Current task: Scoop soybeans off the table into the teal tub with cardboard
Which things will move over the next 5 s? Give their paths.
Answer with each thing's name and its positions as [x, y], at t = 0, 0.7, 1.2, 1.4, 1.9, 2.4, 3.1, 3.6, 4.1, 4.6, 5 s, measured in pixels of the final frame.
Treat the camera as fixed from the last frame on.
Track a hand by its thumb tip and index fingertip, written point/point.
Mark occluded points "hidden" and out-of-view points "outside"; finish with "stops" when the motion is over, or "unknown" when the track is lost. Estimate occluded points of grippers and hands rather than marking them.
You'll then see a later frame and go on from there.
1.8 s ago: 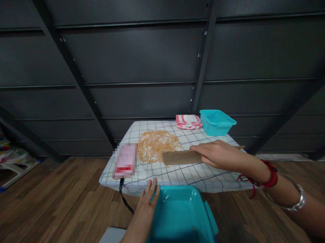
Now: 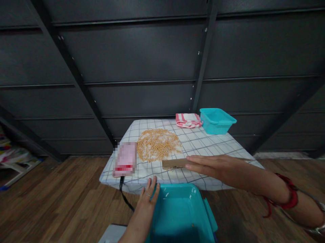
brown cardboard sheet: [202, 163] [200, 171] [201, 168] [201, 168] [202, 175] [205, 186] [199, 157] [200, 160] [203, 169] [205, 162] [205, 160]
left hand: [143, 202]/[160, 185] [143, 201]/[160, 185] [144, 200]/[160, 185] [145, 200]/[160, 185] [145, 200]/[161, 184] [149, 199]/[160, 184] [143, 201]/[160, 185] stops
right hand: [216, 164]/[188, 166] [212, 174]/[187, 177] [208, 171]/[187, 172] [210, 172]/[186, 173] [211, 182]/[189, 183] [220, 194]/[195, 195] [210, 158]/[182, 159] [212, 160]/[184, 160] [209, 178]/[190, 181] [220, 169]/[203, 170] [221, 173]/[203, 171]

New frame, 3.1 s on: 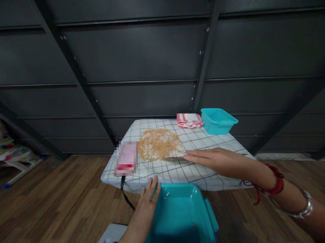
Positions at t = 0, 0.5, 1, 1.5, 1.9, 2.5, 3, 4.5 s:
brown cardboard sheet: [201, 157] [201, 160] [205, 169] [206, 162] [206, 160] [203, 166] [203, 163] [207, 174]
right hand: [212, 158]/[184, 158] [213, 160]/[186, 160] [211, 177]/[191, 180] [221, 169]/[204, 169] [222, 173]/[205, 171] [222, 175]/[201, 174] [218, 173]/[201, 172] [233, 183]/[208, 181]

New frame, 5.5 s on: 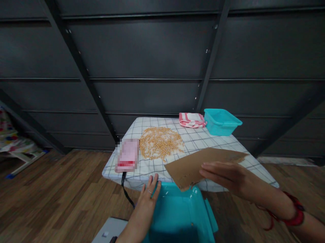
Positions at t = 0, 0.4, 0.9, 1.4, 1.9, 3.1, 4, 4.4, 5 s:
brown cardboard sheet: [204, 167] [199, 153] [200, 150] [200, 147] [207, 170] [204, 170] [207, 181] [210, 181] [194, 161]
right hand: [221, 177]/[201, 175] [204, 146]/[185, 145] [197, 135]/[186, 136] [202, 142]/[185, 140] [223, 185]/[202, 181] [218, 189]/[200, 185] [229, 196]/[207, 193] [243, 197]/[215, 191] [200, 175]/[186, 171]

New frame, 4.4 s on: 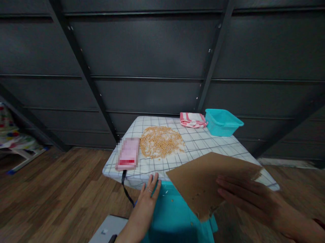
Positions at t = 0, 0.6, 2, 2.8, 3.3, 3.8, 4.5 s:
brown cardboard sheet: [212, 182] [195, 161] [204, 172] [205, 173] [207, 184] [205, 164] [202, 166]
right hand: [244, 199]/[216, 192] [201, 176]/[187, 172] [223, 185]/[201, 180] [227, 184]/[205, 180] [232, 198]/[210, 192] [225, 175]/[205, 169] [220, 175]/[200, 172]

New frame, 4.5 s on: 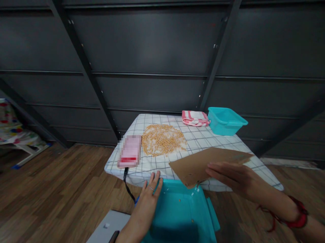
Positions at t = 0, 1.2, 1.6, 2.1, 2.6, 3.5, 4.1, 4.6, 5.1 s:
brown cardboard sheet: [208, 165] [216, 156] [212, 162] [209, 163] [214, 169] [209, 159] [206, 154] [203, 154] [205, 160]
right hand: [228, 175]/[206, 171] [225, 169]/[208, 166] [226, 173]/[208, 171] [227, 174]/[206, 172] [237, 181]/[217, 172] unknown

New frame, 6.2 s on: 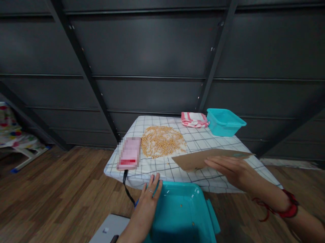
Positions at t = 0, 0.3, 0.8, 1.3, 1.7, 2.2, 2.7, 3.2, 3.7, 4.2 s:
brown cardboard sheet: [210, 160] [209, 166] [208, 169] [209, 160] [207, 164] [205, 163] [204, 164] [211, 172] [214, 179] [221, 166]
right hand: [222, 166]/[205, 164] [225, 171]/[206, 170] [229, 175]/[208, 173] [222, 167]/[205, 166] [218, 173]/[202, 170] [217, 171]/[200, 168] [216, 173]/[200, 172] [234, 181]/[211, 176] [240, 191]/[217, 185] [251, 173]/[225, 166]

